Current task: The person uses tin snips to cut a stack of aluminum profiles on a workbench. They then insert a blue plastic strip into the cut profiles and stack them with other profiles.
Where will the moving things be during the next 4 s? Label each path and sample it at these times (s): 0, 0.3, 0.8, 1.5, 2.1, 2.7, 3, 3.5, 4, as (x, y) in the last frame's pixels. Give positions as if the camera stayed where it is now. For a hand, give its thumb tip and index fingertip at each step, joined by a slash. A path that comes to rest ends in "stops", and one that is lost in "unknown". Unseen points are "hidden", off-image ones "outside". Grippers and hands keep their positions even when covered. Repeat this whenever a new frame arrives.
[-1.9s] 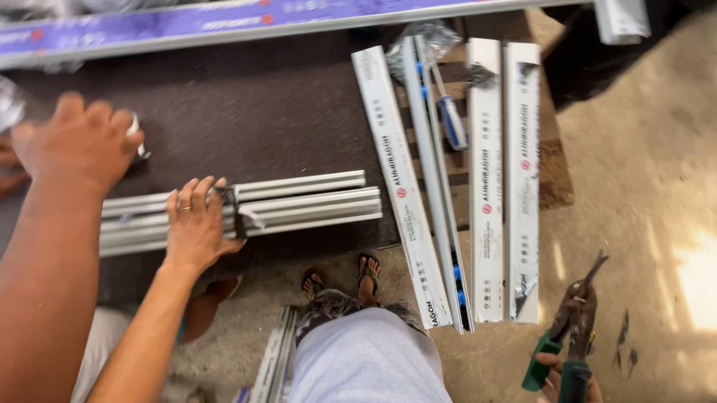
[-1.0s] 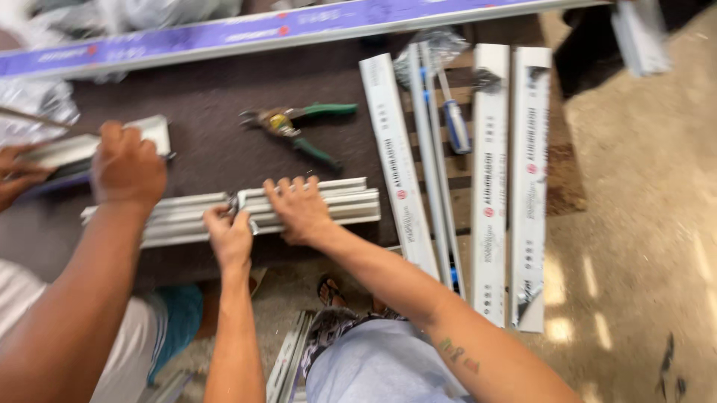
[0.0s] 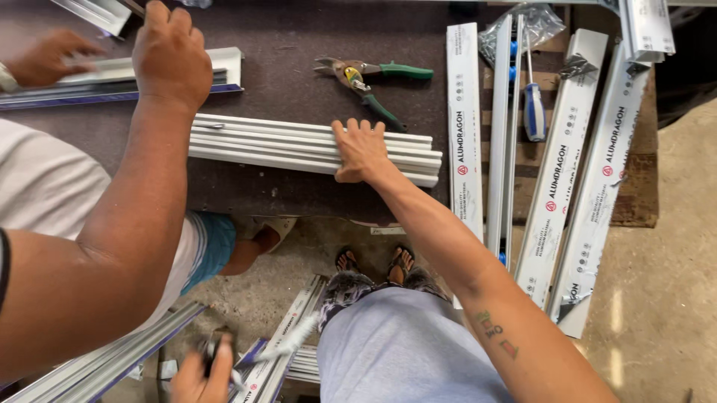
strip of black protective film: (230, 353) (253, 308) (283, 253) stops
bundle of white aluminum profiles: (300, 148) (321, 152) (411, 249) (467, 286) (482, 326) (464, 315) (464, 315) (462, 312) (464, 309)
white labeled aluminum profile with peeled film: hidden hidden hidden (494, 260) (546, 295) (520, 298) (523, 302) (521, 300) (524, 296)
left hand: (225, 347)/(215, 336) (293, 282)/(271, 260) (417, 259)/(419, 239) (456, 328)/(474, 299) (463, 370)/(511, 317) (442, 381)/(501, 329) (440, 378)/(498, 325) (440, 373)/(495, 323) (441, 372)/(496, 327)
right hand: (344, 175)/(337, 129) (358, 184)/(352, 134) (427, 323)/(474, 270) (495, 390)/(503, 333) outside/(546, 390) outside/(532, 385) stops

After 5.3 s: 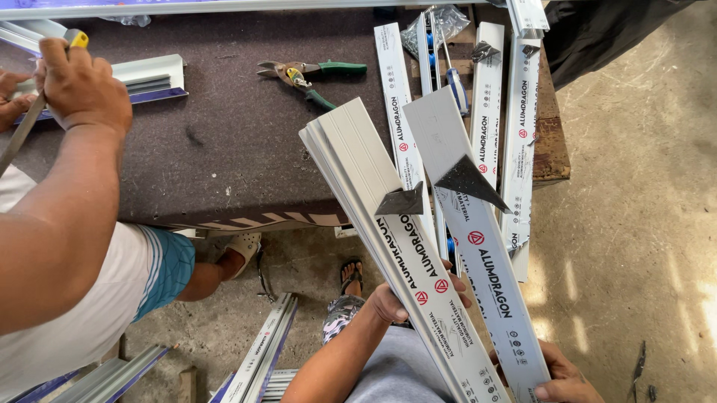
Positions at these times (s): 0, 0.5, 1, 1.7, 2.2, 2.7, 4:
bundle of white aluminum profiles: (420, 263) (421, 263) (423, 263) (422, 255) (422, 254) (420, 254) (443, 252)
left hand: (403, 316)/(449, 264) (405, 319)/(452, 265) (405, 318)/(452, 265) (405, 310)/(451, 271) (406, 310)/(449, 256) (405, 308)/(446, 254) (449, 274)/(409, 234)
right hand: (543, 384)/(518, 339) (542, 382)/(519, 340) (549, 389)/(519, 339) (546, 375)/(525, 336) (549, 374)/(531, 338) (551, 375)/(527, 334) (505, 359)/(486, 294)

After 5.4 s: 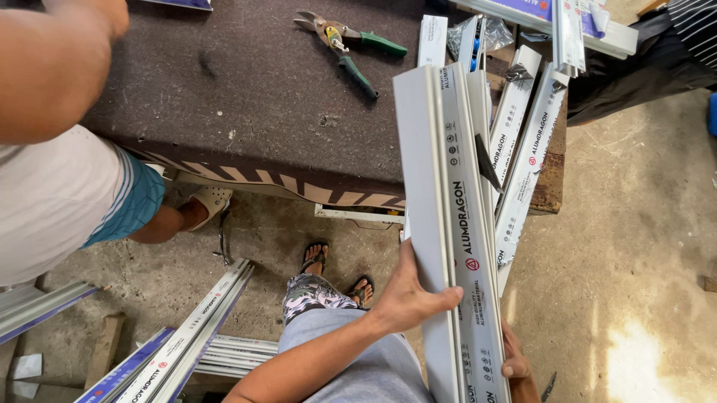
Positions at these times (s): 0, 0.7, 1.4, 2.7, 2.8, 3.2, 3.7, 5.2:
bundle of white aluminum profiles: (457, 246) (444, 223) (357, 177) (405, 188) (407, 191) (407, 190) (416, 236) (393, 247)
plain white aluminum profile: (426, 224) (332, 175) (341, 132) stops
white labeled aluminum profile: hidden hidden (340, 150) (358, 108) stops
white labeled aluminum profile with peeled film: hidden hidden hidden (533, 223) (575, 251) (558, 265) (481, 263) (438, 266)
left hand: (458, 292)/(424, 232) (351, 164)/(297, 155) (361, 178)/(345, 158) (416, 203)/(424, 181) (419, 207)/(429, 183) (397, 207)/(427, 210) (437, 224)/(416, 209) (377, 160)/(348, 136)
right hand: (502, 362)/(483, 313) (479, 339)/(470, 283) (382, 261)/(396, 213) (510, 275)/(508, 272) (542, 299)/(539, 308) (516, 350)/(512, 325) (461, 361)/(467, 320) (414, 366)/(430, 317)

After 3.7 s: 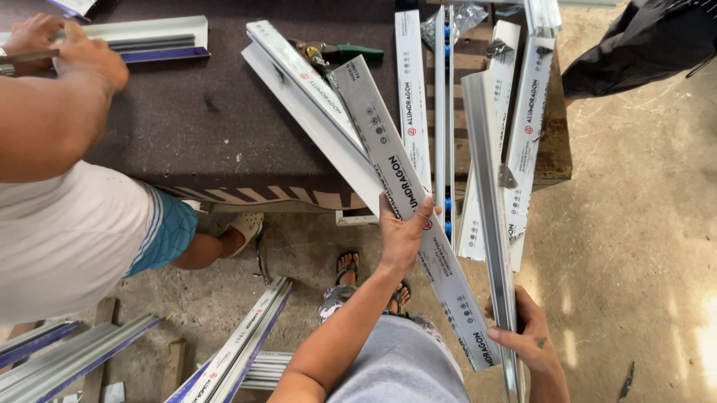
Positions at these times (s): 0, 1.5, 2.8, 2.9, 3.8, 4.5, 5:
bundle of white aluminum profiles: (414, 215) (396, 231) (390, 233) (389, 234) (354, 231) (306, 174) (297, 171)
white labeled aluminum profile with peeled film: (495, 229) (454, 242) (457, 246) (456, 246) (406, 226) (314, 166) (304, 163)
left hand: (430, 198)/(411, 190) (352, 151)/(321, 137) (386, 243)/(379, 241) (385, 244)/(379, 243) (388, 255)/(374, 236) (292, 174)/(300, 166) (285, 168)/(296, 162)
right hand: (492, 330)/(494, 289) (448, 344)/(458, 293) (446, 340)/(463, 302) (447, 340)/(464, 300) (419, 307)/(424, 257) (315, 208)/(327, 176) (302, 197)/(314, 165)

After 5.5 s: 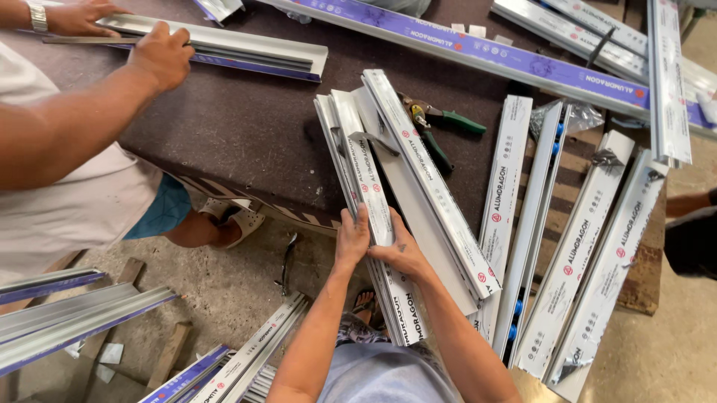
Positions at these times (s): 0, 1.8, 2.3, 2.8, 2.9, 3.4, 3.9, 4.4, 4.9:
bundle of white aluminum profiles: (370, 215) (336, 153) (336, 153) (336, 153) (336, 153) (355, 167) (353, 202) (353, 202) (361, 202)
clear plastic bag: hidden outside outside (406, 168) stops
black roller insert with blue wheels: hidden hidden outside outside outside (294, 67) (382, 238) (417, 322) (474, 366)
left hand: (363, 207)/(357, 211) outside outside (166, 38)/(160, 45) (180, 57)/(174, 62) (307, 77)/(307, 80) (373, 268)/(380, 234) (350, 297)/(371, 289) (385, 283)/(412, 277)

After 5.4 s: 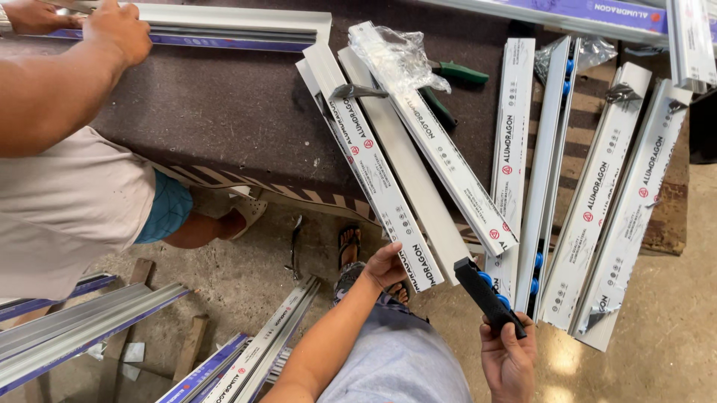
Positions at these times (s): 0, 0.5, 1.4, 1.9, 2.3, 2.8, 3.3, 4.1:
green-handled tin snips: (439, 78) (439, 78) (439, 78) (439, 78) (439, 78) (434, 45) (563, 108) (450, 187)
bundle of white aluminum profiles: (367, 166) (362, 172) (352, 173) (326, 184) (336, 187) (341, 186) (324, 164) (327, 170)
black roller insert with blue wheels: (490, 297) (492, 304) (497, 304) (369, 147) (360, 148) stops
left hand: (401, 246)/(421, 242) (377, 237)/(414, 232) (403, 240)/(398, 225) (377, 260)/(368, 248) (390, 257)/(385, 247) (398, 250)/(391, 240) (380, 231)/(379, 227) (378, 229)/(380, 223)
right hand: (513, 328)/(516, 319) (509, 337)/(519, 314) (500, 338)/(522, 329) (369, 168)/(384, 152) (450, 112)/(449, 86) (449, 102)/(454, 40) (551, 153)/(554, 143) (443, 226)/(450, 199)

